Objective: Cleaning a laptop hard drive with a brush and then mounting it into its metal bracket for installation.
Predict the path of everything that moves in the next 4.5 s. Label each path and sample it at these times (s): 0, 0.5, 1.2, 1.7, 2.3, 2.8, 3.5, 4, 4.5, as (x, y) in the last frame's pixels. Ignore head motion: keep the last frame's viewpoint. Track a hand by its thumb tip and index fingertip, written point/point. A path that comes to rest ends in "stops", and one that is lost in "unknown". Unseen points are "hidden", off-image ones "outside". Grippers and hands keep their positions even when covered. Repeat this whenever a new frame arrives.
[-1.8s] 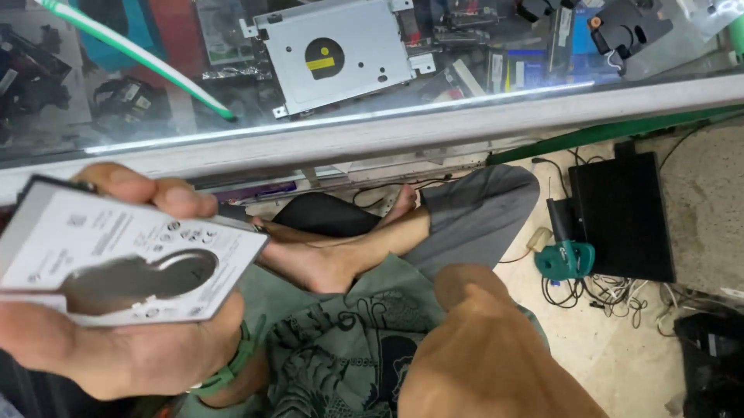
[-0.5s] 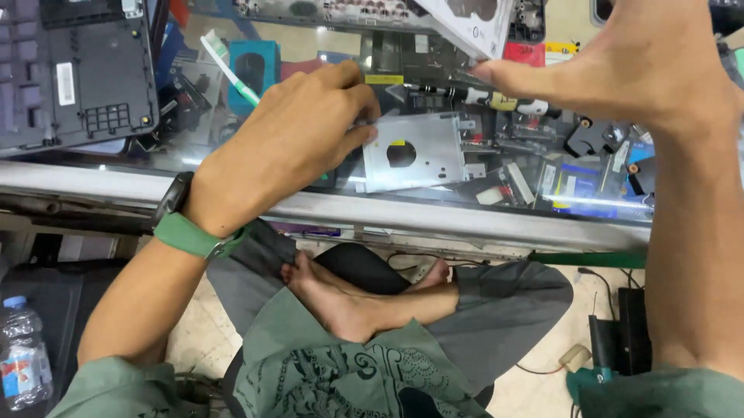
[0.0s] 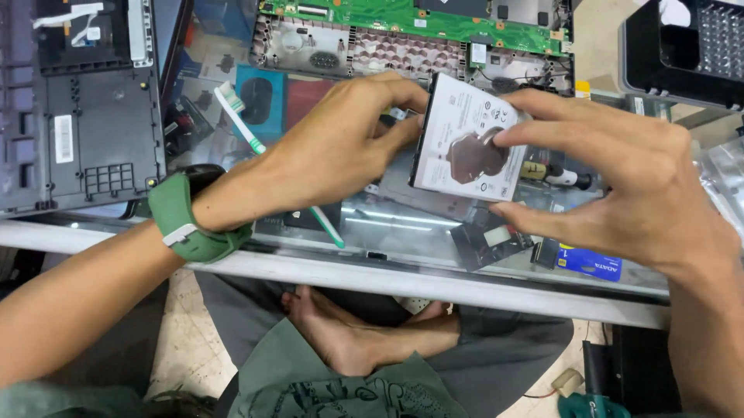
laptop hard drive with white label: (471, 139) (459, 162) (445, 153) (440, 157) (438, 162) (454, 172) (449, 159) stops
metal hard drive bracket: (418, 192) (429, 190) (420, 172) (426, 119) (426, 121) (427, 128) (437, 125) (439, 124) (454, 134)
left hand: (427, 121)/(440, 121) (411, 124)/(430, 110) (395, 105)/(430, 115) (412, 130)/(429, 120) (411, 136)/(428, 121) (406, 122)/(438, 125) (419, 145)/(442, 123) (421, 142)/(442, 119) (419, 135)/(443, 115)
right hand: (493, 205)/(504, 138) (484, 210)/(478, 139) (486, 215)/(472, 145) (470, 205)/(462, 151) (494, 183)/(487, 150) (528, 181)/(497, 167) (496, 164)/(480, 146) stops

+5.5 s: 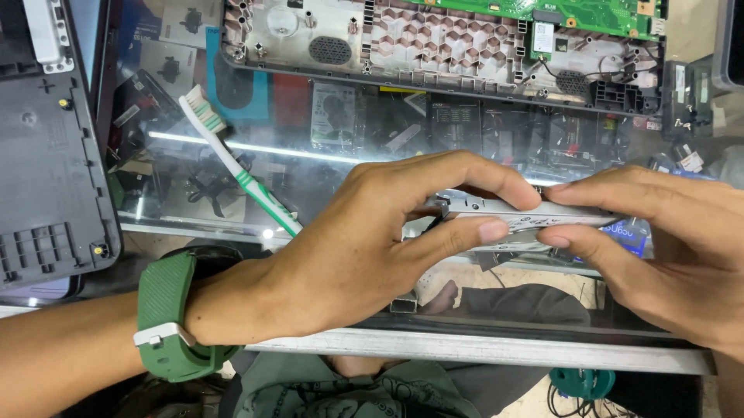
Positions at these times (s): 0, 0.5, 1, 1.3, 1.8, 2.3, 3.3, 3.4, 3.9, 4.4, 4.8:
laptop hard drive with white label: (527, 225) (539, 229) (475, 221) (461, 218) (438, 218) (437, 224) (450, 294) (450, 292) (456, 290) (455, 291) (445, 284)
metal hard drive bracket: (523, 209) (552, 197) (519, 193) (516, 204) (480, 212) (481, 223) (506, 306) (507, 305) (510, 302) (510, 302) (496, 298)
left hand: (498, 229)/(536, 196) (510, 235)/(518, 214) (492, 209)/(445, 150) (498, 202)/(445, 123) (483, 172)/(432, 130) (492, 187)/(437, 140) (519, 260)/(491, 210) (518, 261)/(491, 216) (528, 258)/(487, 217) (537, 248)/(487, 218) (537, 237)/(480, 212)
right hand: (545, 240)/(554, 191) (554, 250)/(567, 184) outside/(742, 122) outside/(726, 50) (727, 122)/(726, 103) (718, 122)/(734, 105) (572, 251)/(564, 250) (572, 255)/(564, 250) (542, 266)/(549, 243) (533, 262)/(524, 234) (519, 259)/(509, 207)

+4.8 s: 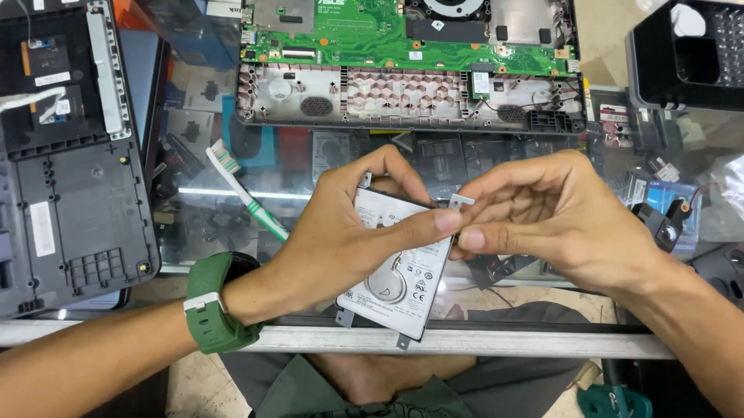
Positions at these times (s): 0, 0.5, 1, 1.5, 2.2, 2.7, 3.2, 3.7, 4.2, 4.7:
laptop hard drive with white label: (395, 262) (386, 268) (384, 263) (386, 253) (390, 270) (390, 273) (367, 214) (376, 207) (455, 240) (437, 198)
metal hard drive bracket: (434, 269) (426, 274) (427, 267) (428, 257) (431, 276) (428, 282) (414, 209) (419, 198) (457, 232) (435, 160)
left hand: (451, 217)/(420, 209) (443, 210)/(393, 207) (434, 186)/(401, 198) (429, 191)/(388, 190) (433, 198)/(404, 203) (427, 203)/(403, 203) (385, 139)/(357, 144) (377, 140)/(354, 143) (448, 265)/(428, 232) (428, 222)/(413, 153)
right hand: (467, 249)/(455, 209) (455, 240)/(451, 147) (449, 214)/(454, 208) (449, 211)/(454, 203) (467, 225)/(458, 213) (463, 239)/(462, 223) (444, 226)/(451, 220) (469, 227)/(441, 185) (475, 229)/(494, 241) (476, 211)/(479, 183)

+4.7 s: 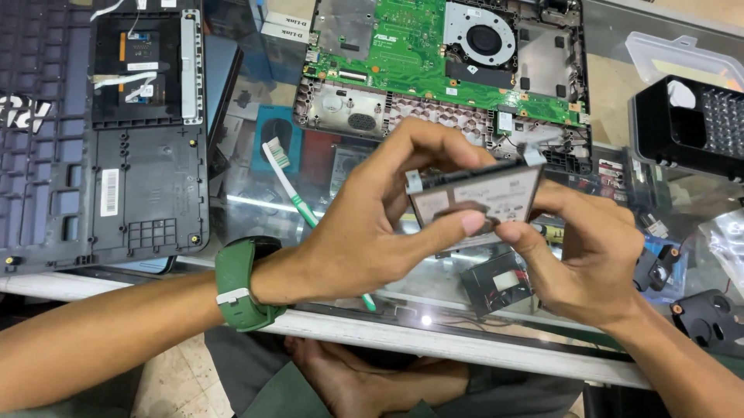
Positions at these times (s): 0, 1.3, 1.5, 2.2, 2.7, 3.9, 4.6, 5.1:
laptop hard drive with white label: (474, 207) (506, 182) (507, 195) (491, 164) (498, 200) (499, 226) (481, 227) (482, 238)
metal hard drive bracket: (477, 174) (567, 196) (531, 159) (563, 164) (542, 159) (526, 228) (518, 232) (512, 251)
left hand: (476, 218)/(469, 162) (469, 194)/(466, 200) (472, 198)/(484, 165) (458, 187)/(455, 163) (492, 244)/(497, 212) (475, 218)/(510, 241) (472, 227)/(495, 208) (478, 232)/(498, 236)
right hand: (501, 225)/(504, 203) (553, 175)/(551, 140) (551, 236)/(576, 143) (571, 259)/(556, 150) (537, 203)/(556, 164) (513, 179)/(496, 157) (530, 188)/(529, 152) (539, 224)/(539, 182)

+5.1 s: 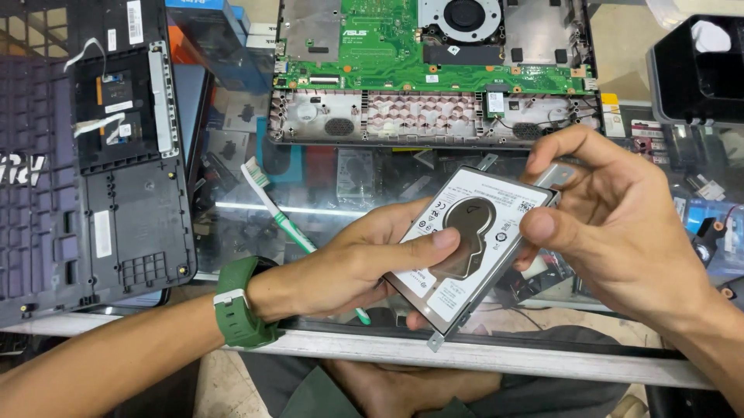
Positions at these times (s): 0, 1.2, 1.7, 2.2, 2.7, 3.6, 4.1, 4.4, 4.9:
laptop hard drive with white label: (465, 246) (460, 333) (435, 318) (432, 317) (431, 316) (429, 319) (443, 300) (445, 246) (433, 225)
metal hard drive bracket: (500, 258) (483, 354) (454, 353) (450, 351) (449, 351) (446, 353) (467, 305) (458, 250) (449, 227)
left hand: (454, 243)/(485, 241) (428, 410)/(489, 245) (429, 392)/(467, 255) (429, 387)/(462, 277) (432, 387)/(459, 275) (423, 388)/(449, 273) (428, 375)/(442, 263) (423, 325)/(411, 212) (434, 299)/(395, 195)
right hand: (525, 226)/(528, 174) (498, 308)/(475, 305) (464, 322)/(442, 319) (460, 321)/(435, 319) (467, 318)/(435, 315) (469, 322)/(435, 316) (588, 313)/(571, 231) (631, 140)/(613, 123) (460, 272)/(461, 260)

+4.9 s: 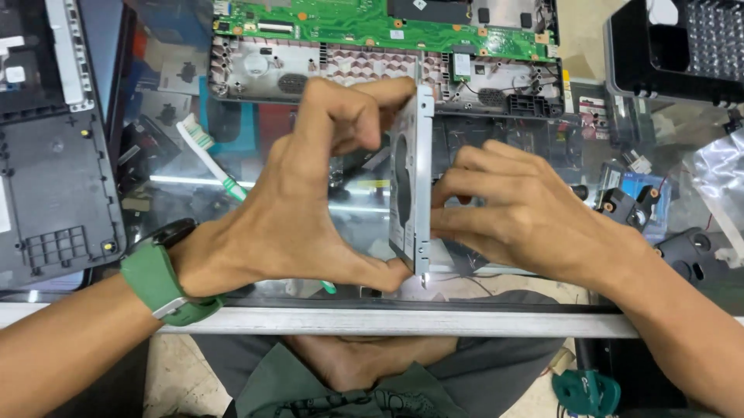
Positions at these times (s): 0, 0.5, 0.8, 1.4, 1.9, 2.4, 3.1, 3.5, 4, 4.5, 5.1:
laptop hard drive with white label: (406, 180) (405, 195) (413, 217) (408, 225) (410, 226) (409, 227) (407, 226) (409, 228) (408, 226) (410, 228) (411, 233)
metal hard drive bracket: (423, 181) (428, 196) (438, 215) (436, 222) (438, 220) (438, 221) (435, 223) (437, 227) (436, 225) (437, 227) (440, 233)
left hand: (405, 259)/(367, 144) (408, 275)/(379, 159) (417, 301)/(401, 174) (417, 301)/(401, 181) (416, 304)/(406, 182) (418, 306)/(406, 184) (415, 306)/(401, 184) (418, 307)/(400, 183) (418, 303)/(402, 184) (420, 305)/(407, 186) (421, 302)/(448, 208)
right hand: (428, 234)/(430, 222) (451, 210)/(445, 204) (436, 279)/(434, 262) (437, 285)/(437, 265) (443, 277)/(434, 260) (435, 276)/(440, 260) (470, 296)/(442, 275) (496, 328)/(439, 270) (459, 297)/(439, 276) (444, 280)/(442, 263) (457, 274)/(444, 253)

